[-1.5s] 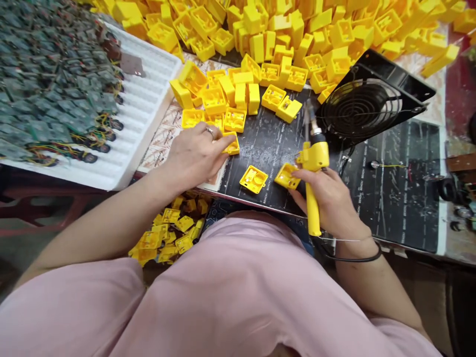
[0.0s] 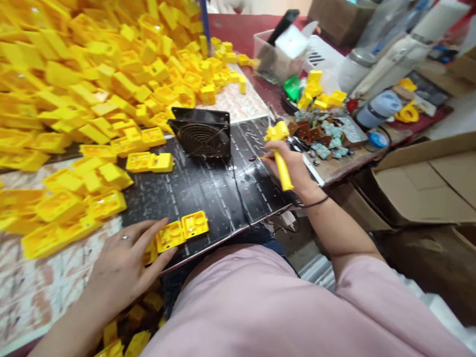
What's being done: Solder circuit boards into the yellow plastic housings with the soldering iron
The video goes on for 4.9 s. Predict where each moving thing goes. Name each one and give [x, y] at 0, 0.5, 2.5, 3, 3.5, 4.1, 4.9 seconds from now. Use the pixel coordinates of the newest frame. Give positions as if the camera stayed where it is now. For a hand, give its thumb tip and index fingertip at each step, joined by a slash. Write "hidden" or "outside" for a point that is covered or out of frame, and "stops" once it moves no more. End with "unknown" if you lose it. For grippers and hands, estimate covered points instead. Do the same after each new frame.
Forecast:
yellow soldering iron: [279, 147] [230, 187] [154, 209] [152, 216] [181, 215] [204, 195] [218, 192]
yellow plastic housing: [150, 250] [138, 256] stops
small round buzzer with wires: [254, 158] [202, 203] [235, 177] stops
small circuit board with wires: hidden hidden hidden [108, 283] [123, 273] [124, 275] [76, 289]
left hand: [159, 245]/[166, 217] [200, 220]/[204, 190] unknown
right hand: [259, 158]/[258, 149] [210, 206]/[205, 200] [154, 255]/[141, 232] [153, 249]/[135, 247] [179, 232]/[178, 181] [203, 193]/[199, 174] [235, 192]/[213, 179]

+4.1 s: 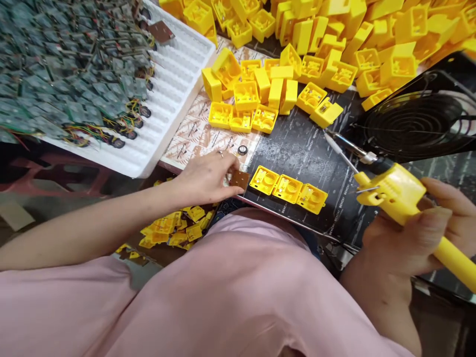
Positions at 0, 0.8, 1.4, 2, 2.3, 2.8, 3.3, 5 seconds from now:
yellow soldering iron: [408, 206] [405, 211] [417, 219] [337, 228] [333, 228] [327, 228] [326, 226] [345, 228]
small circuit board with wires: [239, 179] [228, 167] hidden hidden hidden hidden hidden hidden
left hand: [236, 185]/[232, 173] [225, 156]/[229, 159] [241, 169]/[238, 173] [255, 167]/[253, 172] [253, 165]/[250, 170] [257, 169]/[251, 175] [258, 170]/[249, 177] [245, 171]/[247, 178]
right hand: [430, 211]/[433, 181] [466, 246]/[416, 191] [425, 235]/[391, 193] [323, 224]/[354, 210] unknown

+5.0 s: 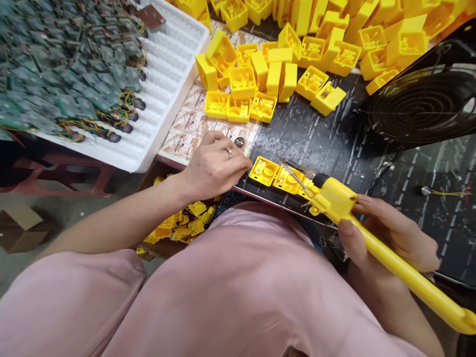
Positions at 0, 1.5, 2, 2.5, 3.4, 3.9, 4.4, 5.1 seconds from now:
yellow soldering iron: [348, 216] hidden [351, 199] [359, 193] [358, 197] [355, 197] [353, 198] [420, 221]
yellow plastic housing: [263, 172] [263, 172] [263, 172] [263, 172] [263, 172] [263, 172] [263, 172] [269, 163]
small circuit board with wires: hidden [243, 164] [230, 166] hidden hidden hidden hidden hidden
small circuit board with wires: hidden hidden [126, 64] [288, 191] [291, 189] [295, 196] [296, 197] hidden
left hand: [244, 162]/[246, 170] [252, 165]/[250, 166] [133, 55]/[127, 62] [325, 187]/[300, 194] [294, 183]/[292, 192] [323, 179]/[301, 170] [303, 192]/[290, 184] [270, 167]/[277, 166]

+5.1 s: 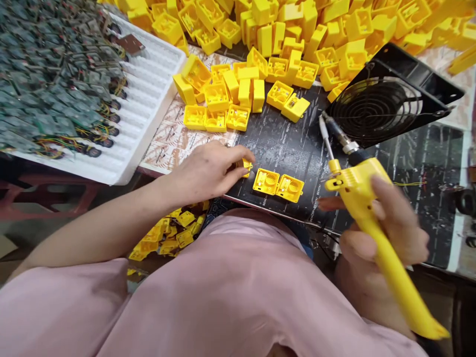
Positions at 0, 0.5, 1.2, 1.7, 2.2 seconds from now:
yellow soldering iron: [361, 206] [347, 222] [323, 225] [337, 223] [326, 230]
left hand: [246, 171]/[253, 170] [253, 170]/[251, 174] [253, 169]/[251, 174] [254, 172]/[252, 177] [252, 180]/[246, 185]
right hand: [345, 229]/[373, 184] [321, 228]/[349, 203] [307, 221]/[321, 228] [322, 221]/[338, 212] [309, 231]/[326, 237]

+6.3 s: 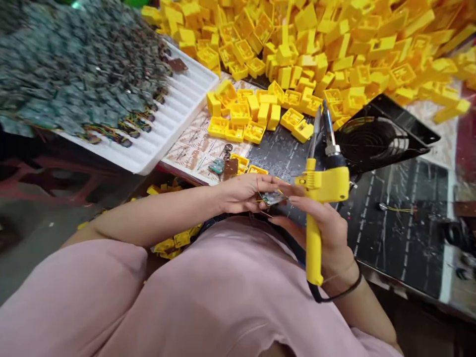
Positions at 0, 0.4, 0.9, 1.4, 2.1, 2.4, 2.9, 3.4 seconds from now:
yellow soldering iron: [317, 196] [329, 197] [365, 215] [348, 239] [327, 237] [333, 235] [343, 233] [322, 228]
left hand: [280, 190]/[286, 189] [283, 180]/[283, 182] [274, 184]/[270, 188] [265, 183]/[259, 187] [266, 183]/[257, 186] [267, 183]/[259, 187] [268, 178]/[264, 181] [270, 178]/[264, 180]
right hand: [277, 215]/[285, 204] [288, 203]/[294, 195] [344, 239]/[375, 189] [336, 238]/[362, 222] [312, 235]/[324, 244] unknown

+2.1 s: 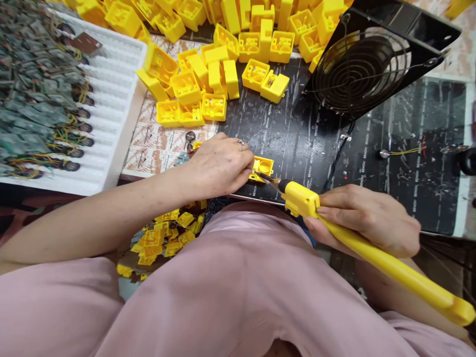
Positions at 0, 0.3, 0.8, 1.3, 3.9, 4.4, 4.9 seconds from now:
yellow soldering iron: [317, 212] [323, 209] [334, 204] [311, 203] hidden [352, 182] [345, 155]
yellow plastic housing: [213, 107] [213, 107] [213, 107] [213, 107] [213, 107] [213, 107] [276, 150]
yellow plastic housing: [191, 114] [191, 114] [191, 114] [191, 114] [191, 114] [191, 114] [257, 158]
yellow plastic housing: [187, 87] [187, 87] [187, 87] [187, 87] [187, 87] [187, 87] [216, 126]
left hand: [244, 165]/[238, 170] [245, 165]/[240, 171] [245, 159]/[244, 163] [247, 158]/[243, 162] [161, 224]/[170, 203] [174, 96]/[174, 79] [253, 169]/[260, 142]

